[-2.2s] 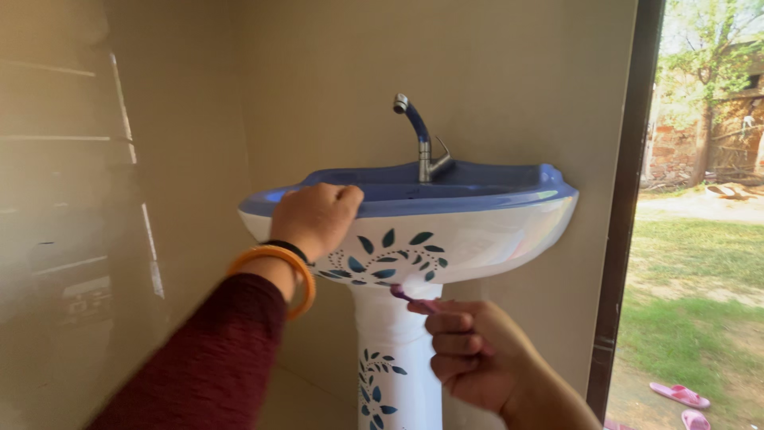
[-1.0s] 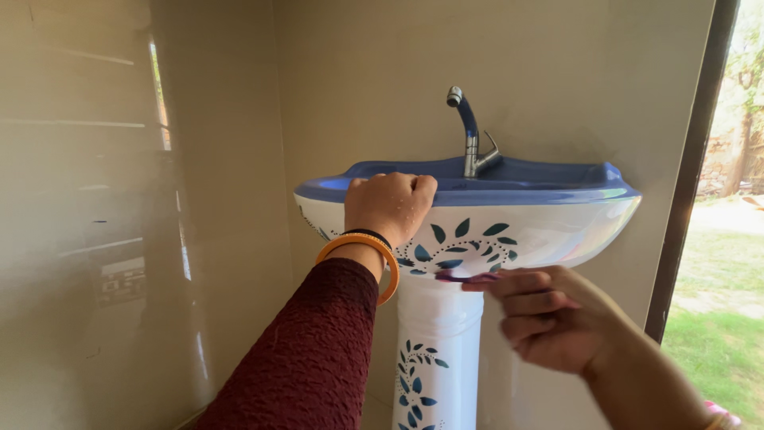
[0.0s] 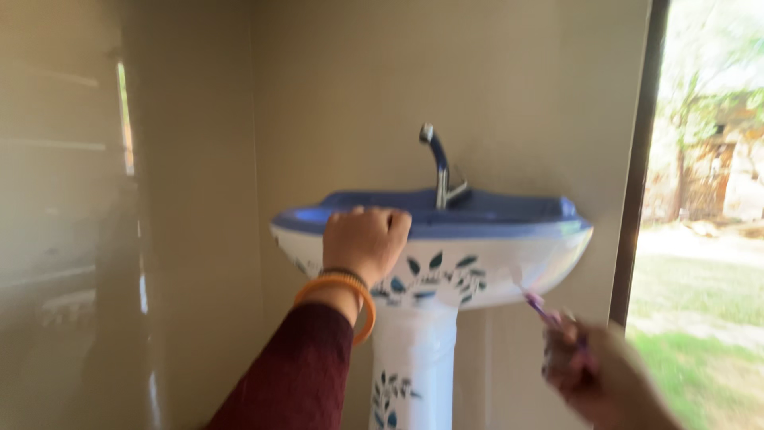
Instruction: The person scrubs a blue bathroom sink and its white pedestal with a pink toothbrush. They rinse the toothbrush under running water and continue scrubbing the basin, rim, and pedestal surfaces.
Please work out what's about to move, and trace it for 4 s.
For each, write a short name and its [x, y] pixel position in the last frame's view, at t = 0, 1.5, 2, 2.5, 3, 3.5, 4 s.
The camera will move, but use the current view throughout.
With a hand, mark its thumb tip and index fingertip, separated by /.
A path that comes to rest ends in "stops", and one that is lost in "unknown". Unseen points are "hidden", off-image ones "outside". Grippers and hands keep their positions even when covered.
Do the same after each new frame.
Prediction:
pink and purple toothbrush: [552, 320] [457, 298] [401, 301] [413, 285] [409, 320] [440, 309] [431, 279]
left hand: [400, 213]/[393, 245] [352, 219]/[342, 250] [352, 224]/[359, 226] [353, 231]/[363, 232] [351, 229]/[363, 224] [351, 224]/[362, 234] [348, 224]/[361, 235]
right hand: [558, 307]/[563, 322] [469, 311]/[469, 300] [410, 308]/[416, 301] [417, 303]/[412, 296] [411, 320]/[418, 317] [452, 319]/[463, 312] [452, 306]/[441, 278]

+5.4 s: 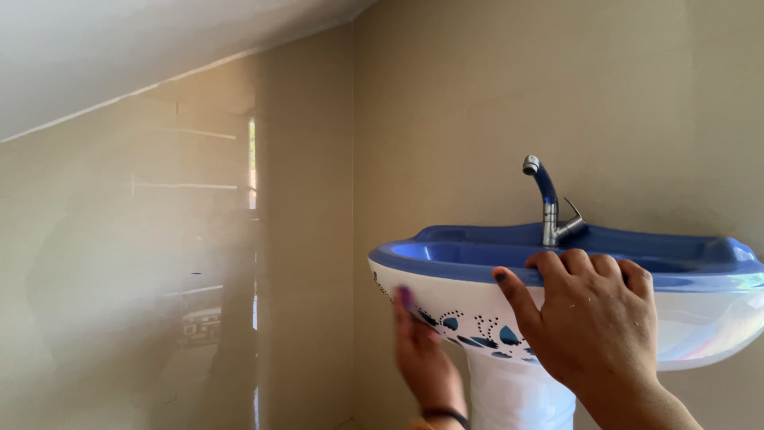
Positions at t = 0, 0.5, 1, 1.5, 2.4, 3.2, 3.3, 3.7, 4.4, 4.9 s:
pink and purple toothbrush: [417, 328] [493, 365] [400, 329] [388, 301] [376, 292] [353, 304] [375, 281] [403, 275] [367, 290] [391, 290]
left hand: [420, 322]/[403, 290] [481, 343]/[466, 306] [398, 317]/[389, 298] [392, 294]/[380, 270] [408, 266]/[417, 252] [373, 278]/[377, 267] [393, 269]/[399, 249] [446, 264]/[460, 258] [397, 261]/[405, 253] [428, 260]/[436, 254]
right hand: [504, 278]/[540, 261] [506, 280]/[541, 262] [507, 276]/[545, 268] [515, 285]/[550, 271] [534, 282]/[545, 269] [534, 288]/[552, 267] [529, 286]/[546, 267] [534, 291]/[552, 263] [601, 260]/[607, 272] [597, 267]/[607, 280]

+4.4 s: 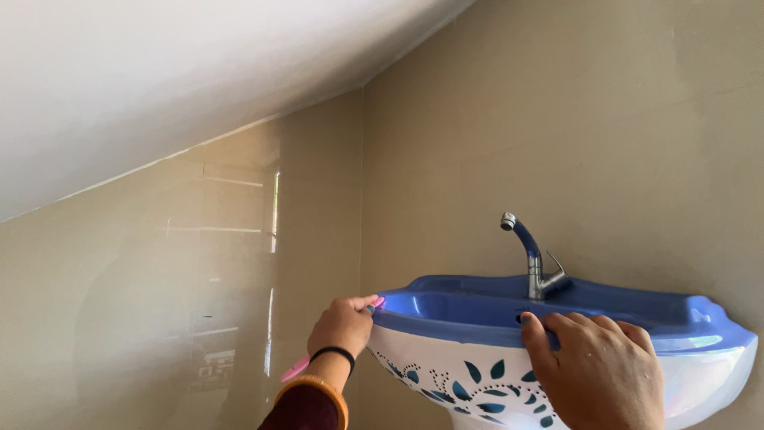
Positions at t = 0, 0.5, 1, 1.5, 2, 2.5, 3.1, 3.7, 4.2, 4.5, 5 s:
pink and purple toothbrush: [337, 337] [353, 338] [362, 330] [414, 412] outside outside outside outside outside outside outside
left hand: [365, 310]/[376, 302] [386, 312]/[397, 306] [377, 307]/[379, 296] [404, 368]/[410, 350] outside outside outside outside outside outside outside
right hand: [530, 318]/[546, 330] [534, 324]/[552, 337] [523, 321]/[536, 327] [508, 372]/[514, 360] outside outside outside outside outside outside outside

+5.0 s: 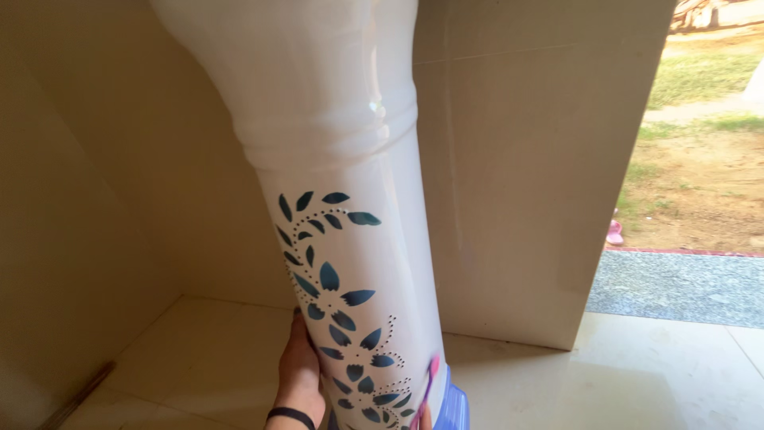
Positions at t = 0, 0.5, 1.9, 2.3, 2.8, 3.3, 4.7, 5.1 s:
pink and purple toothbrush: [421, 406] [421, 370] [444, 373] outside [439, 381] outside [420, 415] outside
left hand: [296, 314]/[317, 314] [294, 317]/[309, 314] [304, 338]/[324, 341] [306, 365]/[321, 370] [321, 394]/[325, 405] [325, 404]/[330, 418] outside outside
right hand: [406, 382]/[425, 354] [403, 386]/[421, 357] [434, 379]/[443, 356] [432, 419]/[440, 400] [434, 401]/[443, 377] [449, 426]/[447, 420] [419, 416]/[423, 401] outside

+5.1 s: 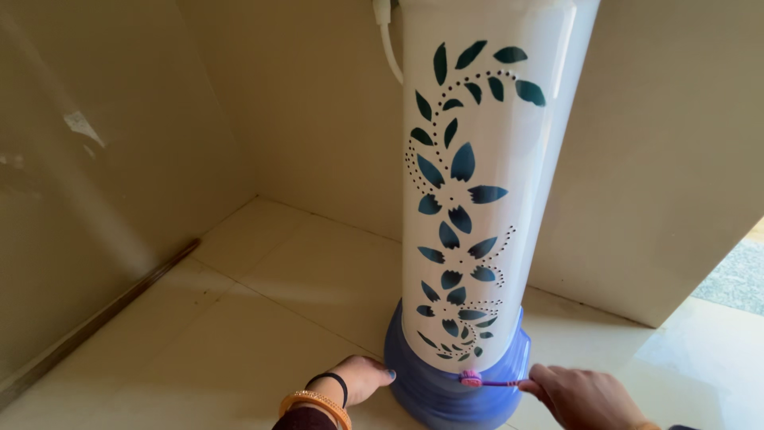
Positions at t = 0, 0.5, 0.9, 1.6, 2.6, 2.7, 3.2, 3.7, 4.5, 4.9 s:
pink and purple toothbrush: [521, 383] [500, 387] [483, 367] [471, 394] [475, 402] [477, 410] [448, 378] [375, 342] hidden hidden
left hand: [392, 373]/[380, 373] [397, 367]/[392, 360] [384, 376]/[377, 374] [379, 401]/[368, 410] [386, 398]/[378, 404] [385, 398]/[377, 403] [420, 389]/[434, 405] [372, 323]/[386, 331] [400, 295]/[392, 333] [397, 305]/[402, 332]
right hand: [521, 384]/[545, 384] [503, 385]/[529, 396] [491, 371]/[515, 380] [476, 398]/[497, 415] [484, 410]/[492, 415] [484, 415]/[496, 420] [466, 398]/[458, 363] [422, 400]/[450, 335] [451, 318]/[536, 256] [449, 315]/[538, 255]

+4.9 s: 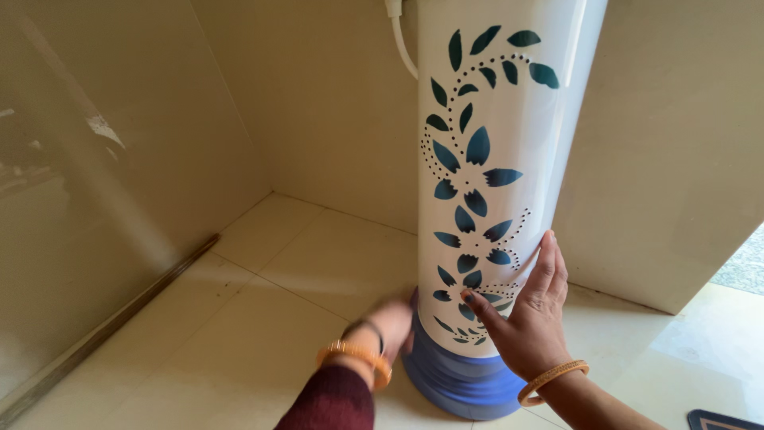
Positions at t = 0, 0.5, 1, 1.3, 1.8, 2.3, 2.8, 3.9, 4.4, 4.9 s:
pink and purple toothbrush: hidden hidden [408, 207] [411, 317] [413, 330] [472, 354] [511, 335] [533, 374] [505, 353] [498, 348]
left hand: [414, 291]/[419, 317] [415, 280]/[421, 286] [407, 212]/[417, 208] [402, 322]/[421, 318] [400, 333]/[412, 341] [445, 329]/[453, 339] [453, 321]/[457, 337] [399, 340]/[394, 350] [433, 339]/[423, 350] [420, 335]/[411, 346]
right hand: [466, 296]/[553, 235] [471, 301]/[556, 239] [471, 301]/[552, 237] [474, 305]/[553, 237] [474, 305]/[554, 236] [476, 369]/[534, 310] [530, 341]/[528, 349] [551, 366]/[554, 369] [519, 355]/[536, 360] [511, 353]/[533, 359]

